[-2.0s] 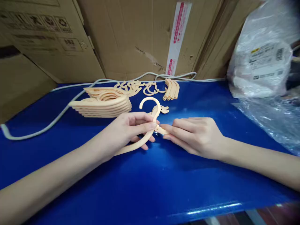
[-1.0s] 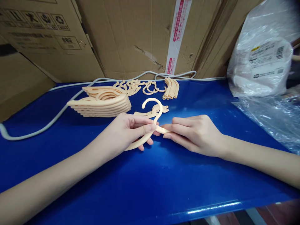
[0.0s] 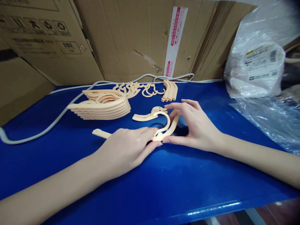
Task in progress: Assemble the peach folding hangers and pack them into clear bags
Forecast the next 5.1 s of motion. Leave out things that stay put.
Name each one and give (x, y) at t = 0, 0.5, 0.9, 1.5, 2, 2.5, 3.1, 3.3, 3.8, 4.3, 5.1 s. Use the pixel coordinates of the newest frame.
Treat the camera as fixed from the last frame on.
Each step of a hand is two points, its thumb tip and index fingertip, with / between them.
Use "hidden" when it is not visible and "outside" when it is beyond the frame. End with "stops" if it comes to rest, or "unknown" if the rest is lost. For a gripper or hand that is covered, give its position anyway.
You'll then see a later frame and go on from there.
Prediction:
peach folding hanger: (158, 135) (159, 132) (173, 125) (179, 120) (178, 122) (177, 122) (182, 112) (182, 113) (179, 117) (179, 116) (177, 120)
small peach hanger clip: (145, 117) (145, 117) (145, 117) (151, 116) (153, 122) (149, 121) (147, 123) (147, 123) (150, 123) (151, 130) (152, 135)
small peach hanger clip: (158, 110) (158, 110) (158, 110) (158, 110) (152, 117) (151, 118) (145, 121) stops
left hand: (159, 141)/(153, 142) (159, 140)/(155, 139) (163, 145)/(159, 138) (157, 137)/(162, 119) (150, 133)/(152, 120) (135, 127)/(143, 121) (153, 123)/(143, 128) (151, 122)/(143, 129) (149, 126)/(148, 130) (151, 132)/(149, 138) (148, 133)/(140, 140)
right hand: (161, 143)/(164, 111) (167, 133)/(163, 123) (170, 118)/(174, 120) (181, 111)/(176, 111) (179, 113)/(173, 114) (176, 111)/(173, 113) (167, 135)/(166, 132) (166, 136)/(166, 132) (167, 136)/(163, 128) (168, 134)/(165, 128) (168, 137)/(163, 132)

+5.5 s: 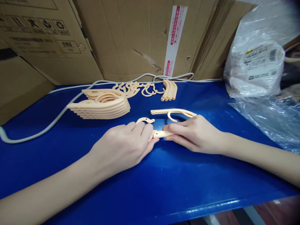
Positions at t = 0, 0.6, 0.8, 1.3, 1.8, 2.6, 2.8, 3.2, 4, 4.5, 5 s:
peach folding hanger: (176, 119) (176, 118) (176, 118) (172, 117) (172, 116) (169, 116) (169, 115) (171, 122) (174, 128) stops
small peach hanger clip: (150, 136) (148, 139) (148, 140) (147, 138) (147, 137) (143, 131) (142, 131) (149, 145) (158, 132) (163, 134) (163, 132)
left hand: (154, 136)/(143, 139) (155, 135)/(143, 141) (155, 135)/(142, 144) (154, 135)/(142, 142) (153, 135)/(143, 142) (147, 127)/(140, 134) (145, 126)/(137, 134) (151, 144)/(144, 149) (150, 140)/(162, 138) (151, 141)/(167, 144) (161, 153)/(164, 144)
right hand: (168, 137)/(163, 135) (168, 138)/(163, 133) (169, 138)/(163, 133) (166, 135)/(163, 130) (167, 135)/(166, 129) (177, 108)/(177, 114) (177, 106)/(173, 111) (175, 107)/(169, 112) (174, 108)/(172, 113) (172, 111)/(176, 114) (172, 112)/(176, 114)

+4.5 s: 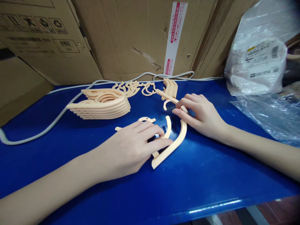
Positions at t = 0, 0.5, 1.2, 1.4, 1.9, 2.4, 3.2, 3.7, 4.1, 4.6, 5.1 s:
peach folding hanger: (175, 130) (175, 128) (173, 126) (172, 125) (166, 130) (168, 137) (169, 152) (159, 156) (141, 133) (143, 130) (145, 129)
small peach hanger clip: (165, 134) (164, 132) (171, 135) hidden hidden hidden hidden hidden hidden hidden hidden
small peach hanger clip: (145, 119) (145, 119) (145, 119) (145, 119) (145, 119) (145, 119) (161, 109) (191, 110) (182, 132) (180, 121) (178, 120)
left hand: (152, 142)/(169, 144) (163, 153)/(166, 144) (161, 148)/(168, 144) (160, 147)/(165, 145) (157, 141)/(162, 140) (158, 148)/(163, 150) (144, 145)/(159, 157) (155, 143)/(151, 134) (143, 122)/(142, 125) (148, 127)/(150, 125) (159, 142)/(157, 141)
right hand: (173, 111)/(177, 114) (173, 112)/(177, 114) (172, 114)/(176, 114) (173, 115)/(173, 116) (174, 124)/(167, 126) (171, 130)/(166, 128) (172, 103)/(174, 103) (181, 104)/(180, 103) (173, 135)/(166, 131) (175, 123)/(171, 118) (175, 124)/(166, 117)

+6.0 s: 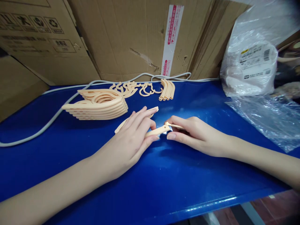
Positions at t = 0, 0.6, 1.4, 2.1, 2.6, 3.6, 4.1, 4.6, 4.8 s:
peach folding hanger: (143, 124) (143, 124) (142, 124) (144, 125) (144, 125) (145, 127) (145, 128) (149, 139) (147, 139)
small peach hanger clip: (174, 126) (175, 127) (175, 126) (175, 129) (173, 129) (174, 133) (176, 135) (189, 150) (186, 147)
left hand: (155, 135)/(156, 134) (156, 135)/(155, 137) (155, 134)/(154, 138) (156, 136)/(155, 139) (156, 135)/(154, 139) (156, 138)/(156, 138) (157, 139)/(156, 140) (155, 137)/(157, 130) (150, 131)/(156, 120)
right hand: (164, 136)/(168, 136) (165, 132)/(173, 140) (164, 131)/(173, 135) (165, 133)/(176, 138) (167, 132)/(173, 136) (168, 134)/(173, 134) (168, 135)/(174, 137) (174, 171)/(188, 151) (173, 174)/(180, 146)

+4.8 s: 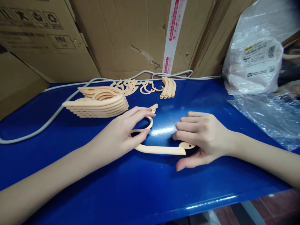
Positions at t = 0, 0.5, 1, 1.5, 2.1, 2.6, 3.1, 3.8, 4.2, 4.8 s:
peach folding hanger: (148, 136) (148, 132) (149, 135) (149, 135) (150, 135) (153, 133) (155, 130) (163, 129) (158, 132) (158, 134)
small peach hanger clip: (187, 145) (184, 129) (164, 135) (157, 139) hidden hidden hidden hidden hidden hidden
left hand: (151, 129)/(157, 118) (149, 125)/(152, 113) (150, 125)/(152, 115) (149, 125)/(152, 116) (148, 128)/(151, 122) (143, 123)/(154, 121) (142, 122)/(153, 115) (156, 139)/(156, 114) (161, 153)/(155, 114) (160, 148)/(160, 123)
right hand: (174, 172)/(181, 144) (173, 151)/(171, 125) (174, 156)/(171, 152) (177, 154)/(162, 150) (177, 148)/(155, 148) (177, 128)/(156, 127) (172, 128)/(163, 107) (168, 150)/(158, 110) (171, 145)/(158, 108) (179, 108)/(172, 97)

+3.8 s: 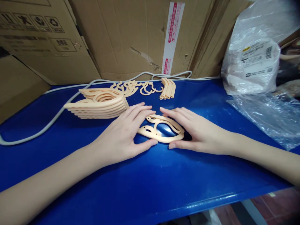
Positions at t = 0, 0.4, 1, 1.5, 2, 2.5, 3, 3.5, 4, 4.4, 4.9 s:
peach folding hanger: (163, 129) (158, 133) (158, 135) (108, 82) (97, 91) (97, 93) stops
left hand: (156, 140)/(156, 115) (162, 153)/(155, 115) (160, 148)/(160, 123) (112, 99)/(102, 69) (92, 98)/(88, 75) (92, 101)/(90, 80) (92, 101)/(92, 81) (95, 100)/(94, 81) (103, 103)/(106, 78) stops
right hand: (168, 150)/(158, 111) (171, 145)/(158, 109) (178, 109)/(172, 98) (173, 124)/(166, 120) (170, 131)/(160, 120) stops

